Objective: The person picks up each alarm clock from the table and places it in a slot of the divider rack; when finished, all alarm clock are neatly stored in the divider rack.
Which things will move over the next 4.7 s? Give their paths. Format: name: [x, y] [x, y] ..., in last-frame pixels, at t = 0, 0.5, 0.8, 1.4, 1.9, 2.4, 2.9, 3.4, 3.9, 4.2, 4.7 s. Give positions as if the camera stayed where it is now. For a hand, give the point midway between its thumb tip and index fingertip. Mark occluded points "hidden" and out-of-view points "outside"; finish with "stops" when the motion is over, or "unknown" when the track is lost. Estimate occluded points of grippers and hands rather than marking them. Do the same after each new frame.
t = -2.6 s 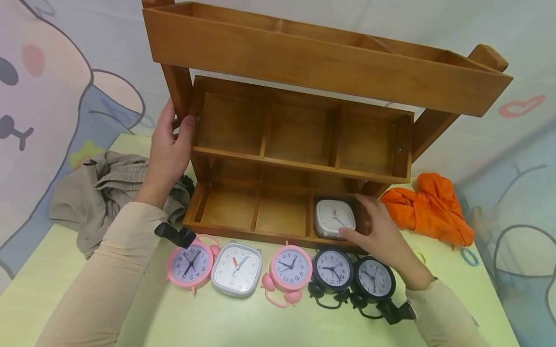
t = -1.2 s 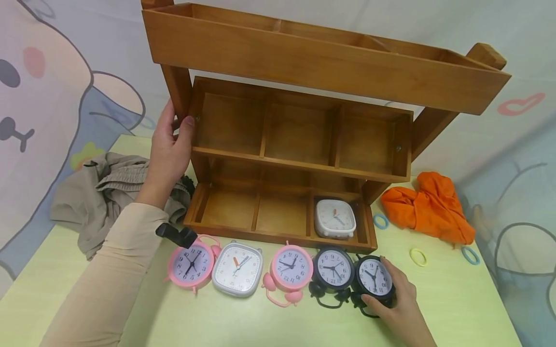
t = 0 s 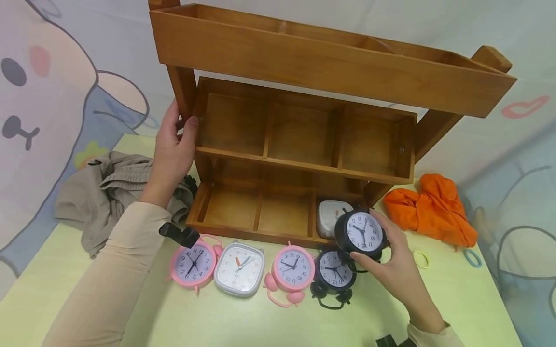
black twin-bell alarm clock: [362, 233] [309, 197] [295, 196] [284, 205] [285, 208] [290, 209] stops
black twin-bell alarm clock: [335, 270] [335, 270] [335, 270] [335, 270] [335, 270] [335, 270] [335, 270] [335, 270] [335, 271] [336, 271] [356, 259]
right hand: [353, 227] [305, 194] [290, 192] [281, 202] [285, 204] [326, 212] [359, 238] [339, 258] [331, 261] [332, 262] [349, 251]

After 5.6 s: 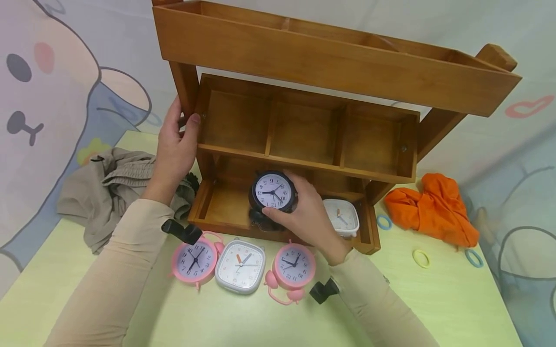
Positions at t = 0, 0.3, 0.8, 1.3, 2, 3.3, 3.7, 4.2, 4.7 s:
black twin-bell alarm clock: [273, 193] [256, 185] [236, 179] [232, 197] stops
right hand: [272, 191] [254, 182] [234, 173] [231, 193] [244, 190] [335, 242] [305, 257] [292, 260] [297, 260]

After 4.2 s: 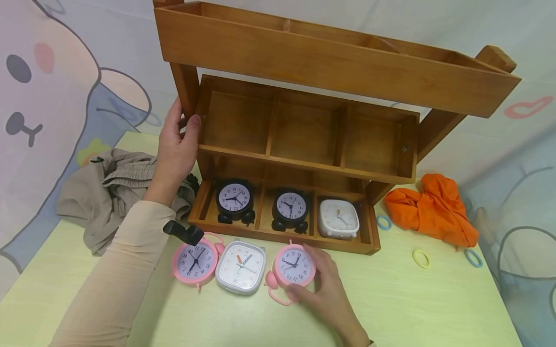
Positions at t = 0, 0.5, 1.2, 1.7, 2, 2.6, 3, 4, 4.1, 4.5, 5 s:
pink twin-bell alarm clock: [295, 266] [301, 267] [380, 199] [406, 133] [399, 133] [379, 139] stops
right hand: [292, 260] [298, 261] [374, 204] [395, 141] [387, 141] [370, 143] [372, 145] [299, 225] [286, 233] [253, 256] [239, 264]

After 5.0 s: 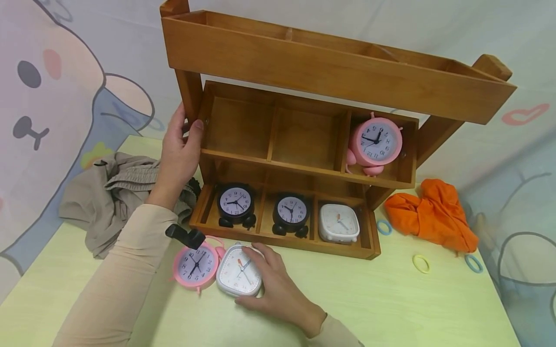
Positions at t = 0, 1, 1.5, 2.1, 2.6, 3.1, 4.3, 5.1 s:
white square alarm clock with gray rim: [240, 271] [252, 261] [292, 203] [316, 141] [310, 129] [305, 136] stops
right hand: [239, 267] [252, 259] [291, 208] [312, 148] [303, 137] [298, 142] [265, 191] [199, 262]

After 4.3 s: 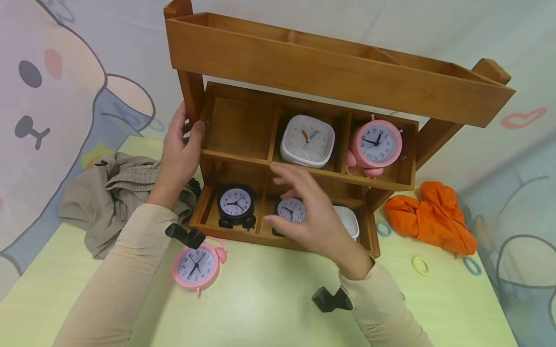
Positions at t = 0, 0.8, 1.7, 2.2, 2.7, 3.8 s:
pink twin-bell alarm clock: [196, 266] [196, 266] [203, 267] [239, 256] [251, 177] [232, 124]
right hand: [266, 192] [199, 263] [209, 260] [243, 250] [257, 180] [233, 127]

